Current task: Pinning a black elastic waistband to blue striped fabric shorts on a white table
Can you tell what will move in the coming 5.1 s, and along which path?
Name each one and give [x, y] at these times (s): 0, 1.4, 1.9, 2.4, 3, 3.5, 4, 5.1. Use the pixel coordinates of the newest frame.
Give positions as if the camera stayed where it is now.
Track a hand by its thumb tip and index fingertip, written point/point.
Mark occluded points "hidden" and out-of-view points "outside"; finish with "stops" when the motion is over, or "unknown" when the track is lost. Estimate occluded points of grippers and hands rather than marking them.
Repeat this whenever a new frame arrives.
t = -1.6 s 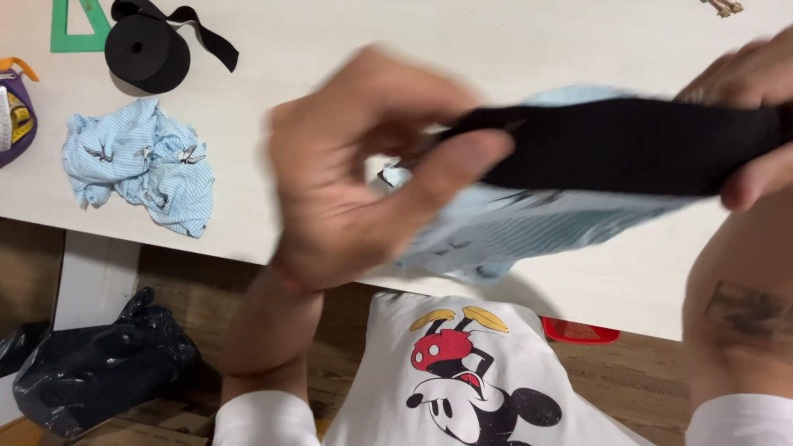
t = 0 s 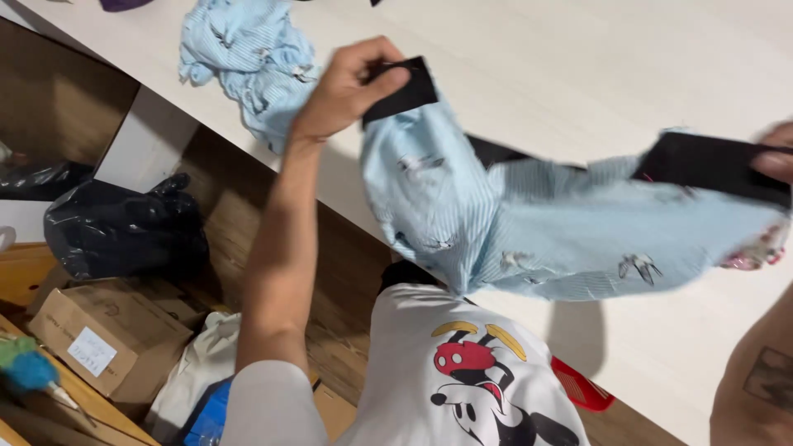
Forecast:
blue striped shorts with black elastic waistband: [545, 217] [482, 192] stops
large blue striped bird-print fabric piece: [242, 43] outside outside outside outside outside outside outside
right hand: [750, 159]/[747, 167] outside unknown

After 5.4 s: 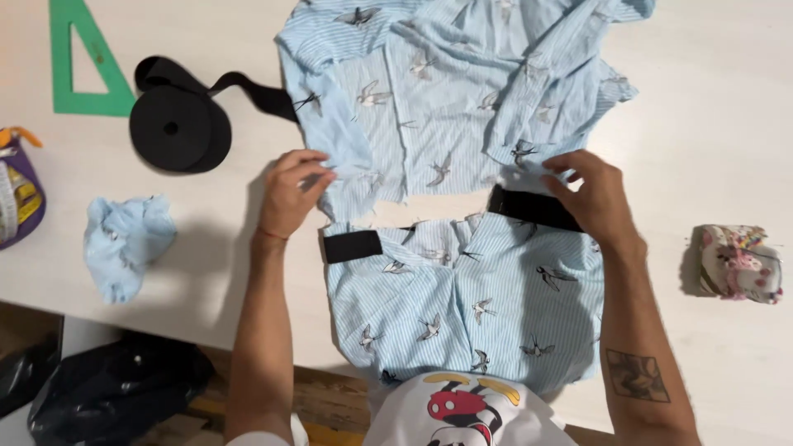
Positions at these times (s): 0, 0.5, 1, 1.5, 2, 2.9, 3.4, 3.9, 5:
large blue striped bird-print fabric piece: [446, 93] [454, 95] [452, 89] [456, 95] [463, 104] [581, 105] [687, 104] [657, 108] [672, 122]
left hand: [338, 175]/[332, 178] [537, 166]/[535, 142] [468, 85]/[473, 82] [373, 98]/[380, 109] [462, 141]/[433, 105] [441, 18]/[447, 6] [515, 24]/[515, 5] [507, 149]/[515, 106] [490, 177]/[543, 179]
right hand: [543, 180]/[542, 160] [590, 112]/[621, 99] [528, 156]/[546, 126] [627, 135]/[629, 133] [565, 151]/[591, 122] unknown

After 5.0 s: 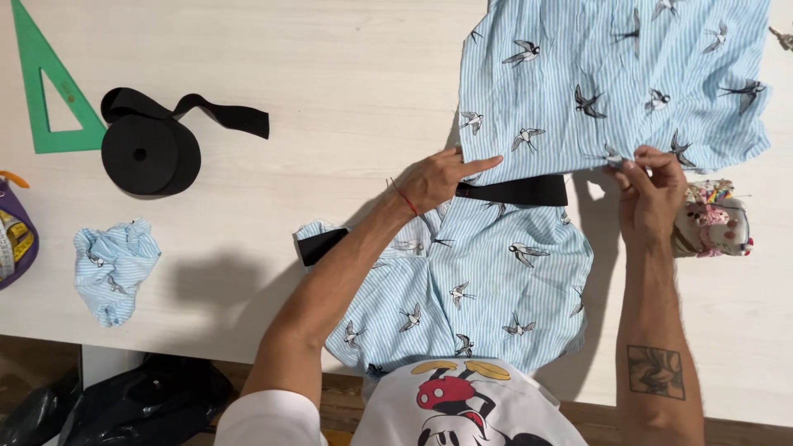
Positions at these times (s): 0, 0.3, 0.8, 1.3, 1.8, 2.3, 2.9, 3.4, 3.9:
large blue striped bird-print fabric piece: [613, 87] [613, 87] [610, 89] [610, 86] [611, 83] [610, 83] [619, 79] [621, 81] [618, 188]
left hand: [448, 164]/[497, 159] [465, 168]/[498, 173] [458, 212]/[483, 195] [458, 200]/[494, 186] [452, 217]/[492, 183] [469, 197]/[491, 157] [485, 164]/[527, 122] [519, 144]/[552, 127] [495, 245]/[514, 236]
right hand: [628, 163]/[641, 166] [629, 177]/[644, 185] [615, 177]/[618, 176] [491, 208]/[494, 189] [481, 201]/[489, 190] [501, 186]/[500, 175] [508, 148]/[473, 132] [667, 172]/[676, 158] [519, 377]/[510, 329]

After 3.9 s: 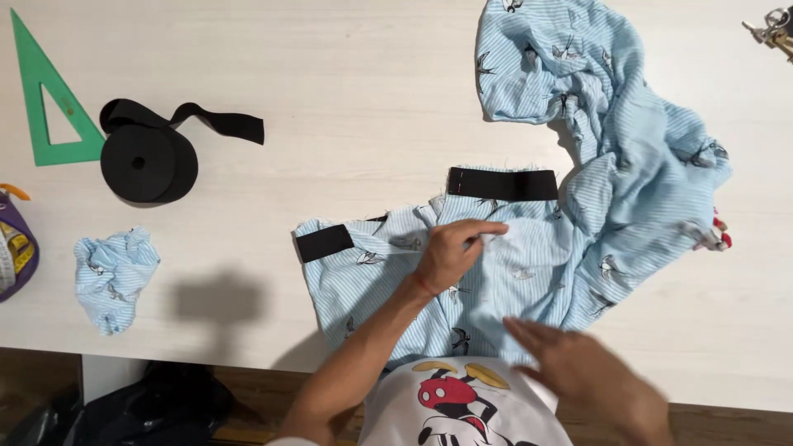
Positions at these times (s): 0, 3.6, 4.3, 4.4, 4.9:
large blue striped bird-print fabric piece: [601, 173] [630, 358] [644, 316] [639, 313] [621, 294]
left hand: [485, 235]/[504, 224] [465, 241]/[469, 238] [496, 259]/[489, 248] [495, 259]/[489, 247] [461, 189]/[463, 181]

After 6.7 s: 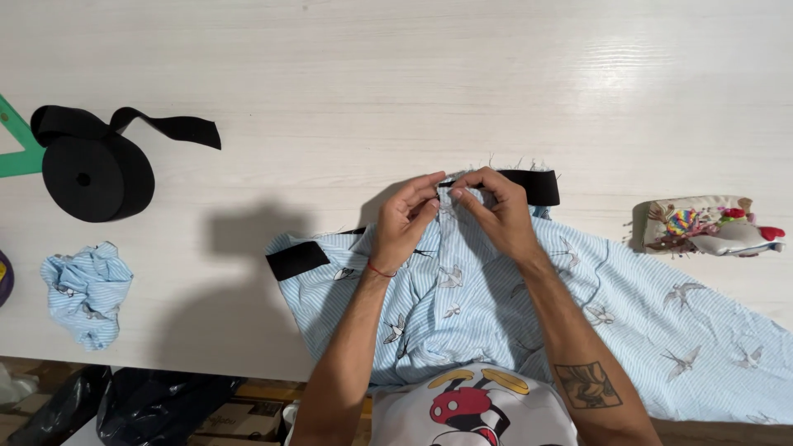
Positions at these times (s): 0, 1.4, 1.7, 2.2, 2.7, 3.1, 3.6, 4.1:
left hand: [438, 203]/[443, 174] [446, 209]/[442, 202] [441, 206]/[437, 199] [435, 205]/[431, 198] [442, 210]/[437, 203] stops
right hand: [450, 193]/[453, 190] [457, 230]/[463, 222] [450, 223]/[456, 223] [472, 240]/[480, 237] [468, 221]/[468, 214] [463, 233]/[460, 230] [459, 235]/[454, 229] [452, 230]/[450, 225]

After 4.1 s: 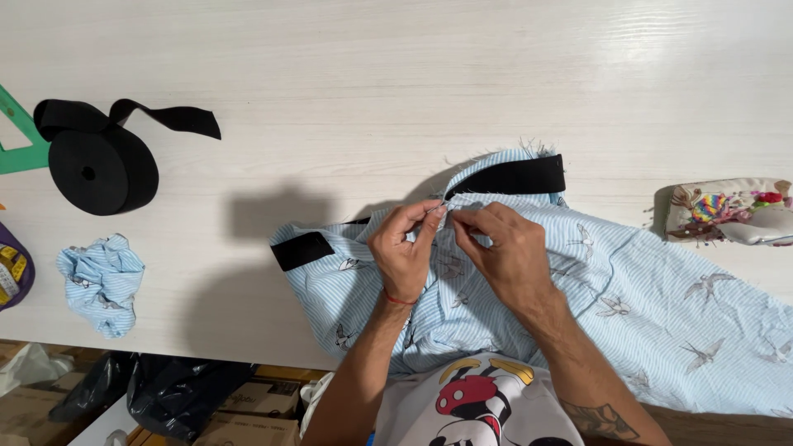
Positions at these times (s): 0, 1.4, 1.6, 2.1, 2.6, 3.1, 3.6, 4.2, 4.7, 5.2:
blue striped shorts with black elastic waistband: [365, 279] [368, 284] [367, 285] [416, 258] [401, 297] [399, 321] [393, 339] [341, 395] [286, 393] [310, 383]
large blue striped bird-print fabric piece: [607, 312] [610, 315] [610, 316] [589, 336] [560, 391] [512, 419] [455, 409] outside outside [437, 429]
left hand: [444, 206]/[440, 200] [434, 216]/[435, 188] [454, 221]/[438, 192] [422, 254]/[401, 220] [359, 342]/[330, 315] [304, 363]/[274, 336] [310, 383]/[272, 356] outside outside [294, 415]/[274, 401]
right hand: [456, 221]/[453, 216] [463, 215]/[463, 203] [467, 214]/[470, 199] [529, 262]/[538, 223] [532, 346]/[523, 334] [564, 423]/[553, 394] [492, 415]/[491, 399] outside [391, 410]/[400, 397] [499, 365]/[490, 364]

